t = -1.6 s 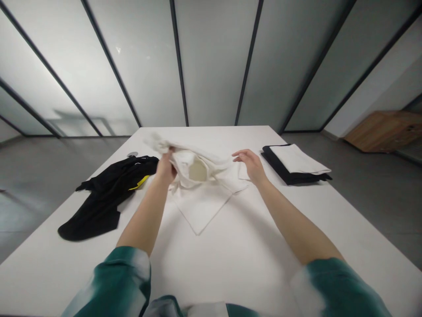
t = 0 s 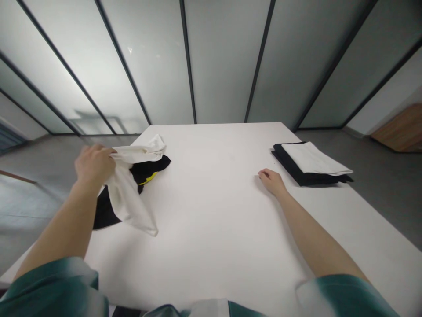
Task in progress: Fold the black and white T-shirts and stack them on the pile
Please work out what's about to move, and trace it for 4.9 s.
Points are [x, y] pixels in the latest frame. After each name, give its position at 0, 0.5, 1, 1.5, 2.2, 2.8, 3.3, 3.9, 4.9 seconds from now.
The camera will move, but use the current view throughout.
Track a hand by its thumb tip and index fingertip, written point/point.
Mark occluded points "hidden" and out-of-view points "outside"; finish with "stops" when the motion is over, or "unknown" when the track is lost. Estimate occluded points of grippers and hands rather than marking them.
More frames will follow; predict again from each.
cream-white T-shirt: [129, 180] [119, 188] stops
white T-shirt: [315, 159] [315, 159] [315, 159] [263, 158] [221, 163] [221, 163] [219, 163] [216, 174] [223, 183]
black T-shirt with pink print: [297, 170] [297, 170] [297, 170] [297, 170] [297, 170] [303, 160] [309, 164] stops
left hand: [112, 157]/[116, 155] [189, 181]/[190, 173] [208, 182]/[207, 175] [211, 182]/[207, 171] [218, 187]/[215, 170] [215, 185]/[214, 171] [212, 182]/[214, 172] [204, 168]/[204, 175] [209, 182]/[207, 171]
right hand: [259, 174]/[258, 177] [259, 174]/[257, 176] [295, 160]/[294, 158] [265, 157]/[263, 160] [247, 170]/[246, 164] [319, 165]/[322, 162] [222, 186]/[218, 176] [223, 181]/[221, 176] [246, 168]/[249, 161]

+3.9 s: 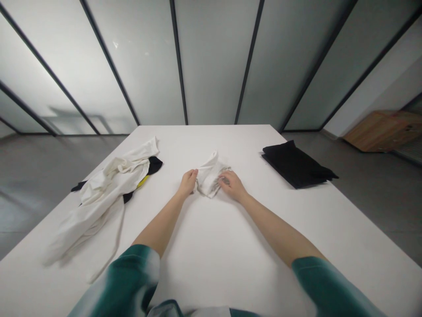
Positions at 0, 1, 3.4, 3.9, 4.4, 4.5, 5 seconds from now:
white T-shirt: [211, 176] [218, 185] hidden [127, 170] [119, 165] [117, 164] [113, 187]
left hand: [198, 170]/[199, 178] [204, 184]/[201, 173] unknown
right hand: [218, 183]/[216, 178] [240, 170]/[242, 162] [255, 175]/[251, 177] [253, 175]/[250, 177] [252, 176]/[250, 177] [252, 176]/[250, 178] [259, 173]/[255, 172]

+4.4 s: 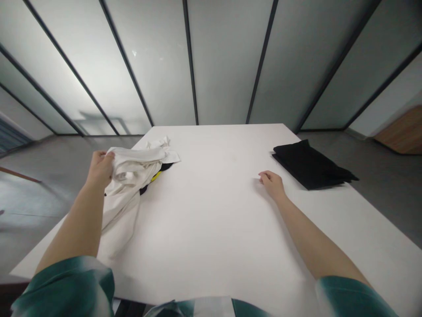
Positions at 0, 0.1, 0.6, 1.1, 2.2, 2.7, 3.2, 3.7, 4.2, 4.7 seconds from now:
white T-shirt: [136, 160] [135, 159] [130, 179] stops
black T-shirt with pink print: [311, 165] [311, 165] [311, 165] [306, 161] [217, 163] [214, 164] [221, 171] [223, 173] [222, 174] [216, 173]
right hand: [261, 174]/[258, 177] [261, 175]/[258, 177] [268, 172]/[264, 172] [303, 168]/[308, 166] [237, 183]/[235, 171] [242, 175]/[240, 178] [249, 171]/[247, 170] [229, 186]/[231, 170] [235, 180]/[234, 172] [268, 164]/[263, 167]

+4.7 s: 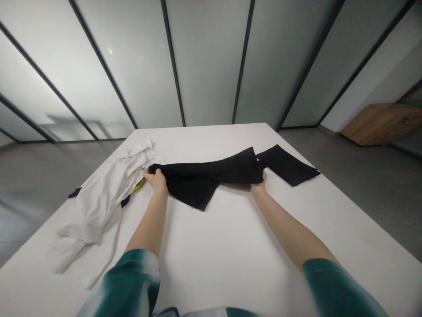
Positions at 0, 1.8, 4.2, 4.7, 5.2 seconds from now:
black T-shirt with pink print: [204, 177] [208, 171] [130, 190] [126, 187] [89, 180]
left hand: [156, 168]/[148, 165] [152, 146]/[151, 145] [135, 157]/[122, 164] [122, 210]/[113, 212] [32, 174]/[35, 170]
right hand: [255, 164]/[250, 167] [274, 135]/[280, 133] [253, 177]/[251, 178] stops

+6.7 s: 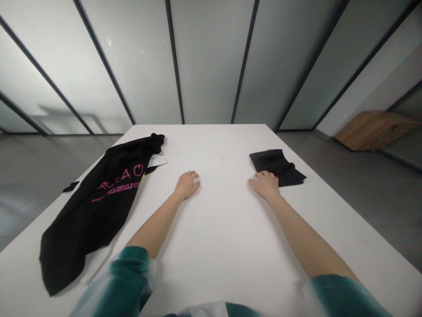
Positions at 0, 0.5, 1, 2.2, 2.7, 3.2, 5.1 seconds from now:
charcoal-black T-shirt: [277, 167] [241, 171] [200, 177] [211, 183] [208, 168] [206, 166] [201, 185]
left hand: [198, 183]/[199, 177] [197, 183]/[197, 177] [205, 182]/[200, 176] [172, 165]/[166, 165] [195, 181]/[193, 172] [197, 181]/[198, 180] [185, 155]/[183, 153]
right hand: [249, 180]/[251, 177] [250, 174]/[253, 168] [235, 183]/[231, 180] [255, 170]/[251, 165] [245, 180]/[244, 172] [231, 187]/[229, 178] [230, 155]/[224, 156]

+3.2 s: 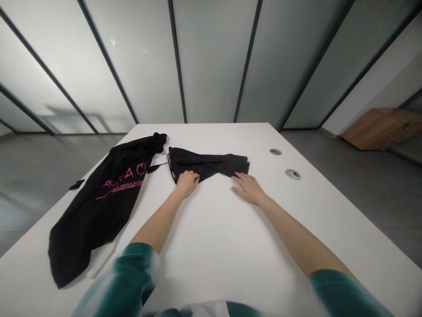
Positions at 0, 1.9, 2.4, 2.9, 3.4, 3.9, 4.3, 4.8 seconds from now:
charcoal-black T-shirt: [208, 166] [203, 184] [170, 182] [142, 180] [118, 179] stops
left hand: [199, 180]/[200, 179] [187, 154]/[185, 152] unknown
right hand: [233, 186]/[231, 177] [232, 154]/[227, 156] [251, 172]/[250, 174] [250, 174]/[248, 176] [248, 173]/[245, 173] [240, 175]/[237, 169] [235, 178]/[237, 169] [230, 183]/[236, 172]

